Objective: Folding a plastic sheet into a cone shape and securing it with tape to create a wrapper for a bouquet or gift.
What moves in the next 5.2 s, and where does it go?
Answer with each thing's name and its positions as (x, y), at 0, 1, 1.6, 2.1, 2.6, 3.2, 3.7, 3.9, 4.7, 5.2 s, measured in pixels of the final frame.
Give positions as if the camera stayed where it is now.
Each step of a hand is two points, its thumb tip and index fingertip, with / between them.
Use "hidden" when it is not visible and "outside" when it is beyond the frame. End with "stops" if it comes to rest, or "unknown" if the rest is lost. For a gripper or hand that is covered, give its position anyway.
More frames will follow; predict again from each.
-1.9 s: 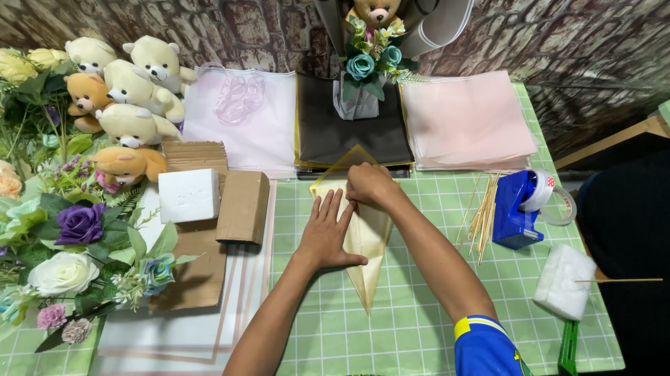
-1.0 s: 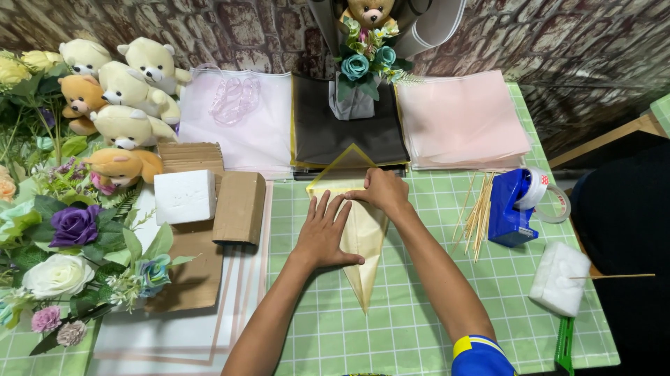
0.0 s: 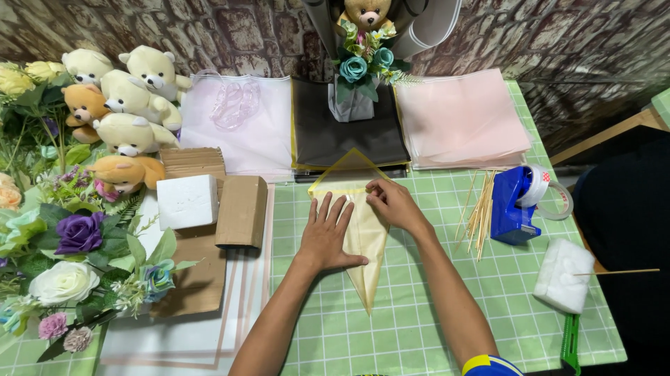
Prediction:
right hand: (371, 199)/(367, 189) (441, 198)/(430, 230) (546, 223)/(548, 222) (535, 220)/(536, 222) (535, 222)/(549, 222) (521, 240)/(524, 239) (516, 244)/(519, 242) (504, 243)/(506, 242) (351, 239)/(360, 240) (349, 240)/(359, 241)

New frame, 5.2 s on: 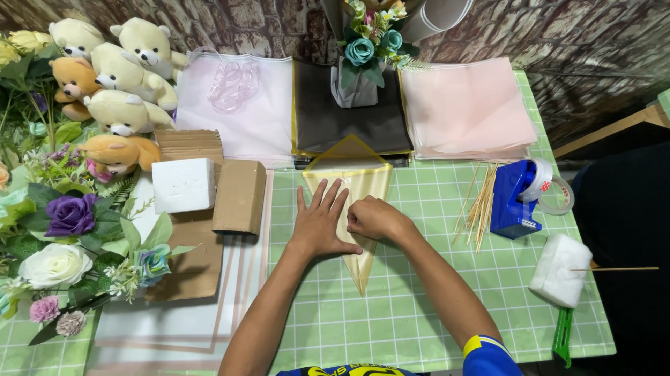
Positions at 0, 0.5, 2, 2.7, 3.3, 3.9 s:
left hand: (365, 254)/(346, 192) (366, 253)/(347, 193) (366, 252)/(347, 193) (364, 252)/(347, 192) (366, 252)/(347, 193) (349, 224)/(347, 192)
right hand: (349, 230)/(358, 231) (348, 229)/(355, 219) (366, 236)/(356, 233) stops

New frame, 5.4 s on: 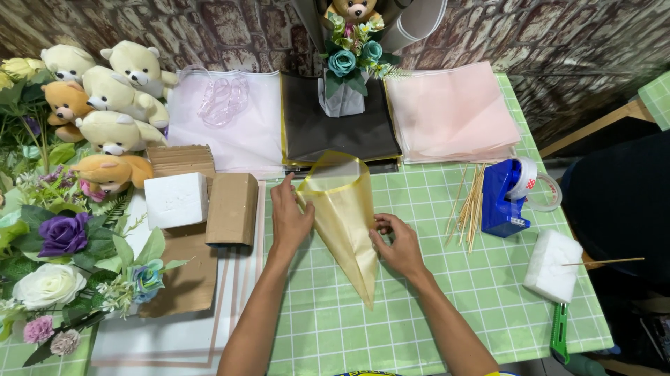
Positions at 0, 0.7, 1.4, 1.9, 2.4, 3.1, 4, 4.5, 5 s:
translucent yellow plastic cone wrapper: (343, 214) (341, 190) (345, 188) (344, 188) (342, 189) (356, 185) (367, 181) stops
cardboard-wrapped green foam block: (231, 209) (231, 209) (231, 209) (248, 192) (279, 176) (299, 189) (314, 178) (310, 192) (305, 195)
left hand: (309, 206)/(291, 175) (319, 202)/(302, 184) (266, 190)/(234, 170) (265, 204)/(231, 165) (292, 197)/(252, 156) (283, 189)/(277, 169) (329, 205)/(292, 165) (320, 220)/(286, 181) (309, 225)/(282, 178)
right hand: (370, 232)/(374, 217) (371, 203)/(380, 193) (356, 211)/(374, 188) (358, 210)/(379, 194) (360, 211)/(369, 207) (366, 211)/(390, 185) (380, 206)/(403, 183) (379, 206)/(402, 182) (377, 207)/(397, 184)

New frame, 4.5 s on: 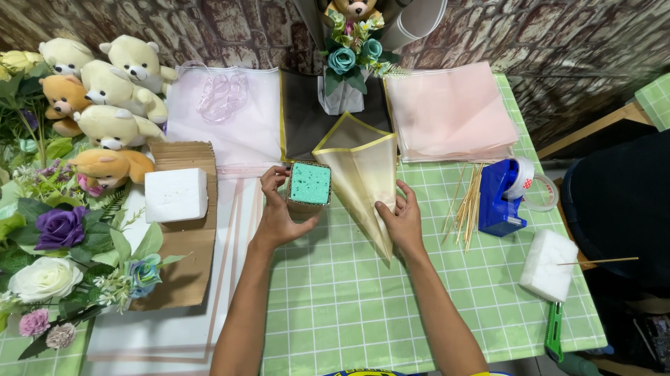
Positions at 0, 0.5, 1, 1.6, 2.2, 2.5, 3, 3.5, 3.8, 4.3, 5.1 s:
translucent yellow plastic cone wrapper: (363, 181) (362, 181) (360, 182) (359, 183) (361, 181) (374, 175) (396, 164) (358, 157) (346, 162) (361, 162) (368, 161)
cardboard-wrapped green foam block: (309, 189) (304, 193) (306, 187) (304, 194) (313, 193) (332, 209) (350, 222) (347, 224) (342, 237) (347, 237) (355, 228)
left hand: (319, 217)/(285, 178) (308, 222)/(281, 175) (317, 213)/(275, 173) (300, 225)/(284, 166) (316, 218)/(294, 169) (339, 211)/(315, 188) (359, 212)/(327, 202) (359, 217)/(323, 198) (336, 219)/(325, 196) (338, 227)/(330, 204) (346, 221)/(337, 194)
right hand: (377, 205)/(401, 181) (376, 205)/(396, 183) (374, 205)/(394, 183) (373, 208)/(393, 184) (374, 206)/(393, 183) (384, 202)/(401, 182) (402, 198)/(416, 175) (363, 218)/(368, 188) (354, 225)/(349, 197) (357, 234)/(358, 216) (366, 240)/(374, 206)

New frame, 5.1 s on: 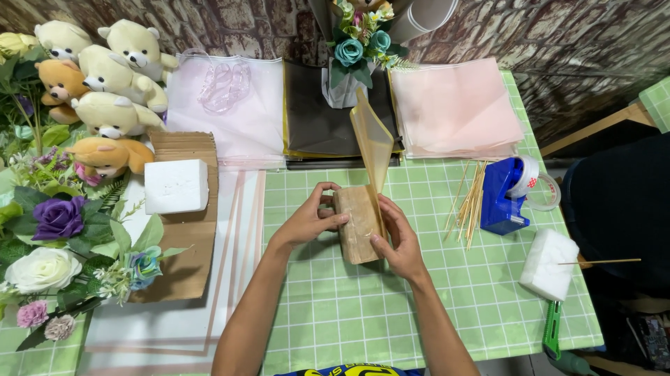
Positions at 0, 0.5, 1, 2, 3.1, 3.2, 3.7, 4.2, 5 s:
translucent yellow plastic cone wrapper: (374, 157) (372, 158) (349, 166) (341, 172) stops
left hand: (350, 217)/(340, 190) (355, 215)/(344, 184) (356, 212)/(342, 185) (341, 215)/(328, 188) (343, 228)/(337, 214) (345, 227)/(339, 212) (353, 231)/(348, 213) (347, 228)/(345, 205) (347, 232)/(332, 200)
right hand: (369, 236)/(379, 202) (368, 233)/(375, 202) (359, 238)/(360, 207) (369, 229)/(364, 200) (351, 243)/(354, 212) (353, 243)/(356, 213) (355, 238)/(358, 204) (356, 237)/(358, 201) (354, 238)/(366, 200)

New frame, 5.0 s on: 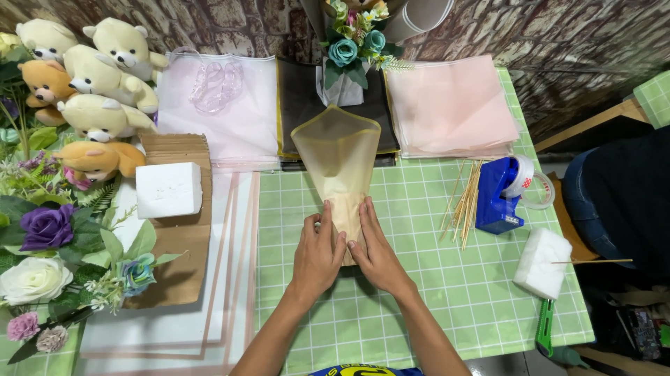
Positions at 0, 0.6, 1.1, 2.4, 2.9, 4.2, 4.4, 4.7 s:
left hand: (342, 235)/(327, 202) (342, 239)/(325, 204) (343, 241)/(326, 204) (342, 240)/(323, 206) (345, 239)/(323, 205) (346, 241)/(345, 220) stops

